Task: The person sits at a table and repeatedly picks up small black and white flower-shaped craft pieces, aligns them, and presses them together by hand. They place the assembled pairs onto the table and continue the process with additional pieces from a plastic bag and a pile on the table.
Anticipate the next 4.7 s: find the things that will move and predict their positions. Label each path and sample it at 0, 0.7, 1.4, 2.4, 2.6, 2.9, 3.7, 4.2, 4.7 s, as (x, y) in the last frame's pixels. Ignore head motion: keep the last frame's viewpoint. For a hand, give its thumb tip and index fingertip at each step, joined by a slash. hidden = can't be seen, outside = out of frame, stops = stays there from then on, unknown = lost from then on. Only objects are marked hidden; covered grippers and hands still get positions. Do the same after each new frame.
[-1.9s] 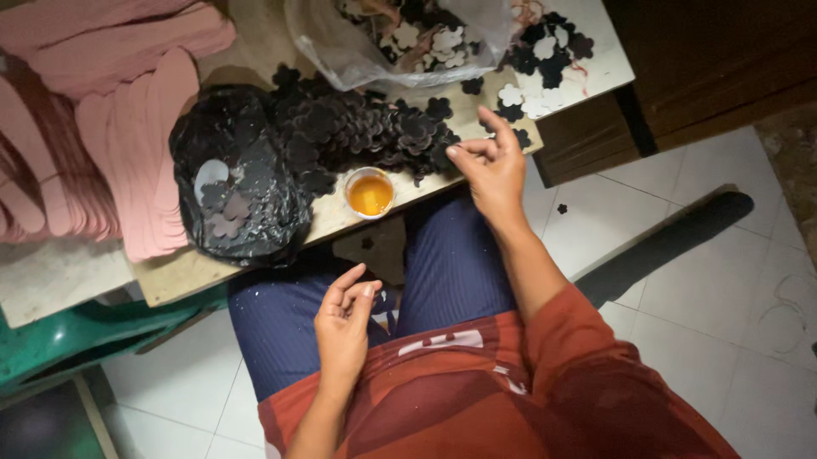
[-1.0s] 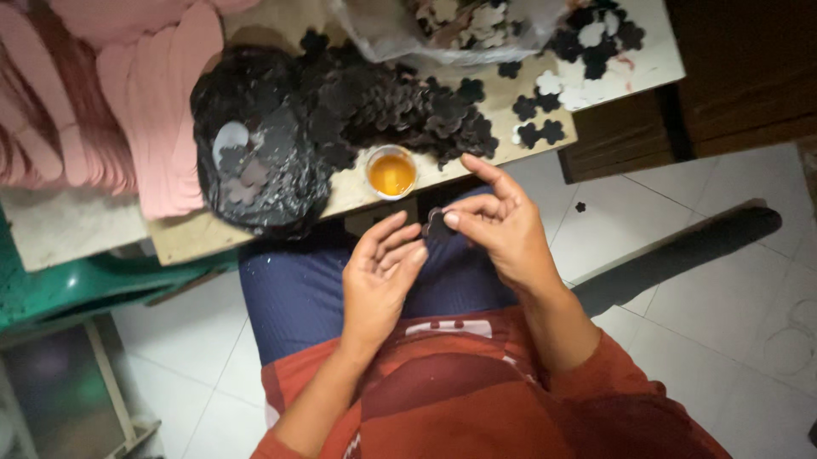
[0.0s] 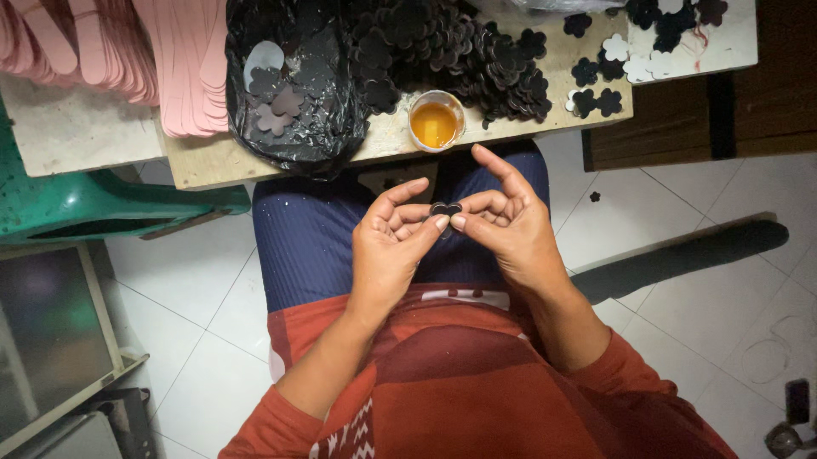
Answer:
black layered flower piece: (444, 210) (458, 233) (479, 207) hidden hidden hidden hidden hidden hidden
black and white flower cutout: (585, 102) (585, 102) (585, 102) (585, 102) (585, 102) (585, 102) (542, 218) (427, 234) (413, 242)
left hand: (440, 220)/(425, 183) (447, 239)/(434, 201) (468, 220)/(458, 188) (486, 204)/(480, 179) (487, 197)/(482, 175) (485, 197)/(480, 173) (513, 241)/(512, 190) (403, 223)/(418, 233) (405, 245)/(404, 227)
right hand: (459, 220)/(478, 153) (470, 231)/(485, 169) (498, 212)/(508, 149) (725, 35)/outside (746, 15)/outside (682, 75)/(745, 3) (546, 217)/(608, 185) (449, 234)/(457, 188) (427, 234)/(437, 190)

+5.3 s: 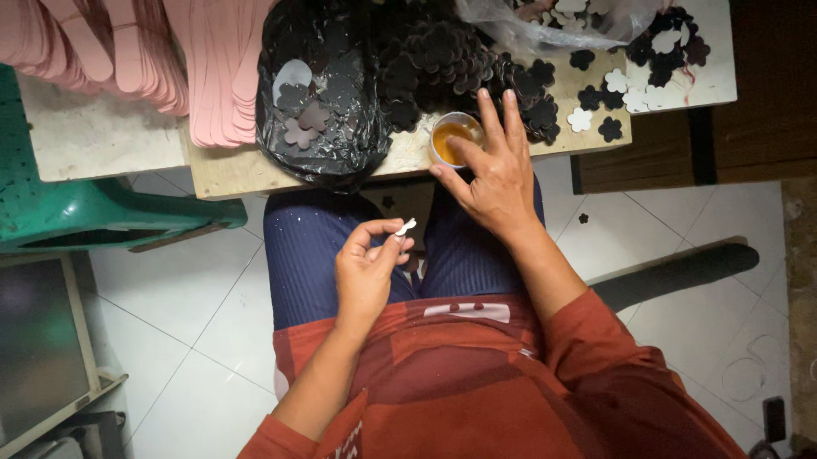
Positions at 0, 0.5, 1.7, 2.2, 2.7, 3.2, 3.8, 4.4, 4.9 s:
black and white flower cutout: (405, 228) (408, 229) (417, 224) (419, 234) (424, 231) (441, 242) (432, 205) (432, 203) (423, 206)
left hand: (397, 236)/(397, 226) (401, 229)/(398, 212) (396, 237)/(384, 199) (399, 248)/(381, 206) (400, 250)/(382, 205) (419, 257)/(413, 208) (315, 142)/(312, 127) (325, 59)/(324, 38) (257, 57)/(234, 21)
right hand: (436, 170)/(453, 146) (444, 168)/(462, 146) (429, 247)/(413, 230) (442, 260)/(419, 244) (489, 264)/(473, 250) (458, 266)/(478, 215) (443, 212)/(461, 150) (441, 202)/(456, 140) (431, 207)/(441, 149)

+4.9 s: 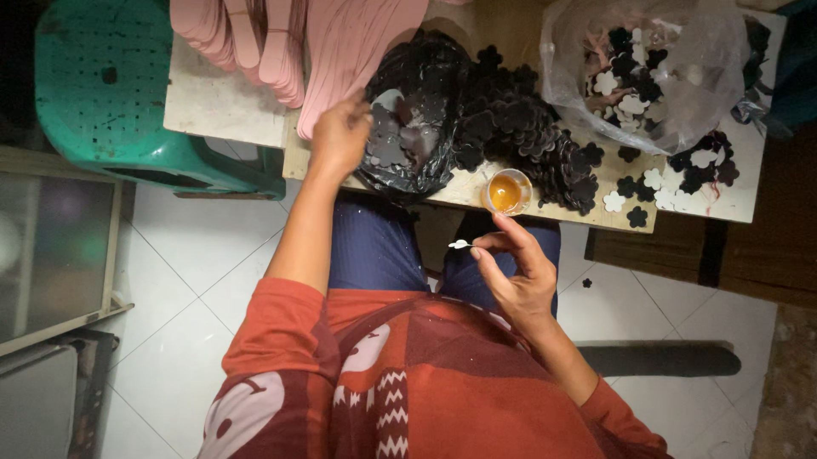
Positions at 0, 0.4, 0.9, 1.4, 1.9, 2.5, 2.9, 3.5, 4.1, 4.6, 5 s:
black and white flower cutout: (460, 245) (463, 244) (465, 251) (457, 256) (466, 262) (455, 261) (454, 257) (459, 256) (467, 262) (493, 262) (489, 273)
dark brown flower cutout: hidden hidden hidden hidden hidden hidden hidden (405, 123) (455, 238) (471, 260) (475, 268)
left hand: (379, 108)/(370, 79) (405, 133)/(396, 120) (395, 129)/(392, 121) (374, 145)/(365, 122) (418, 148)/(414, 139) (407, 123)/(407, 114) (395, 117)/(406, 113) (400, 121)/(410, 114) (446, 232)/(453, 226) (459, 247)/(479, 236) (462, 248)/(483, 245)
right hand: (478, 253)/(499, 215) (480, 252)/(502, 215) (482, 258)/(505, 222) (475, 263)/(495, 225) (483, 268)/(505, 233) (472, 267)/(491, 231) (471, 264)/(490, 227) (476, 263)/(493, 227) (486, 268)/(507, 224) (516, 262)/(530, 217) (513, 268)/(529, 219)

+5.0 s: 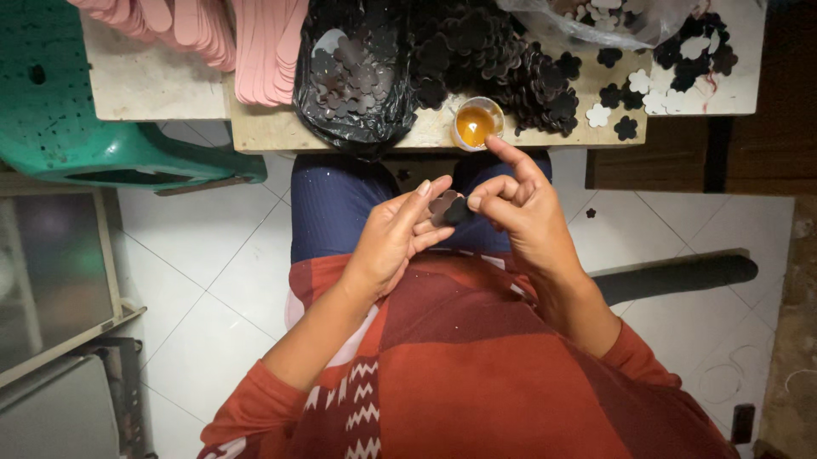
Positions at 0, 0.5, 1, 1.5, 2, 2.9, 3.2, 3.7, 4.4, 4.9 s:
black and white flower cutout: (457, 210) (450, 205) (445, 203) (445, 199) (441, 198) (444, 203) (443, 194) (439, 201) (449, 194) (447, 194)
left hand: (422, 187)/(448, 181) (417, 187)/(444, 177) (416, 187)/(442, 175) (439, 202)/(437, 171) (435, 198)/(431, 164) (435, 199)/(421, 164) (441, 209)/(421, 167) (438, 215)/(424, 169) (438, 207)/(422, 162) (435, 203)/(426, 168)
right hand: (480, 199)/(493, 143) (472, 199)/(489, 146) (464, 197)/(486, 145) (459, 195)/(483, 143) (463, 192)/(489, 140) (451, 205)/(464, 155) (453, 200)/(467, 156) (452, 202)/(464, 150) stops

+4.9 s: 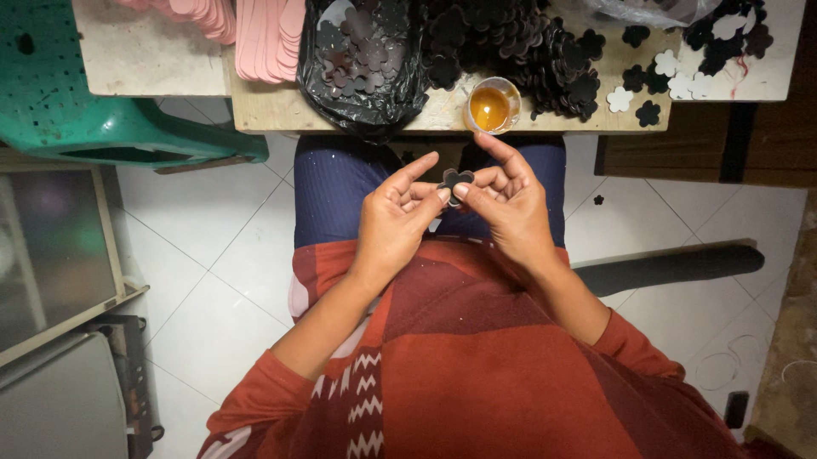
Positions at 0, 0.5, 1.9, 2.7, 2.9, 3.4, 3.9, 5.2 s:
left hand: (443, 194)/(434, 157) (441, 189)/(436, 156) (441, 194)/(434, 162) (438, 178)/(431, 155) (447, 188)/(434, 155) (444, 190)/(441, 169) (436, 171)/(433, 155) (463, 194)/(458, 172)
right hand: (463, 189)/(479, 137) (463, 189)/(480, 139) (480, 173)/(478, 137) (461, 179)/(481, 136) (468, 177)/(490, 132) (474, 181)/(490, 133) (474, 189)/(494, 128) (486, 185)/(506, 131)

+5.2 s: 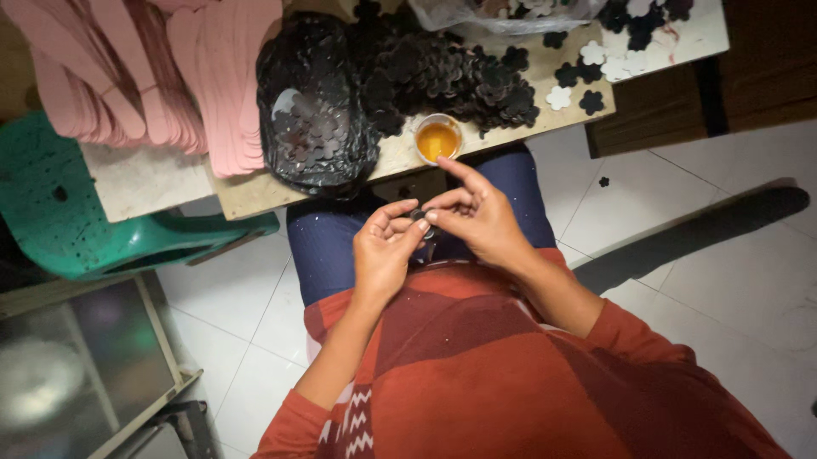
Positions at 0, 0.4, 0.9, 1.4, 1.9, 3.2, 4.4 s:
black and white flower cutout: (421, 221) (450, 197) hidden hidden hidden hidden hidden
black layered flower piece: hidden hidden hidden hidden hidden (544, 94) (458, 210)
left hand: (422, 224)/(415, 205) (436, 216)/(421, 186) (402, 215)/(394, 194) (408, 207)/(417, 217) (425, 205)/(430, 202) (437, 201)/(442, 198) (439, 204)/(452, 197)
right hand: (434, 213)/(443, 161) (464, 189)/(479, 139) (575, 85)/(620, 41) (618, 77)/(669, 27) (544, 99)/(586, 33) (536, 106)/(562, 39) (478, 202)/(481, 141)

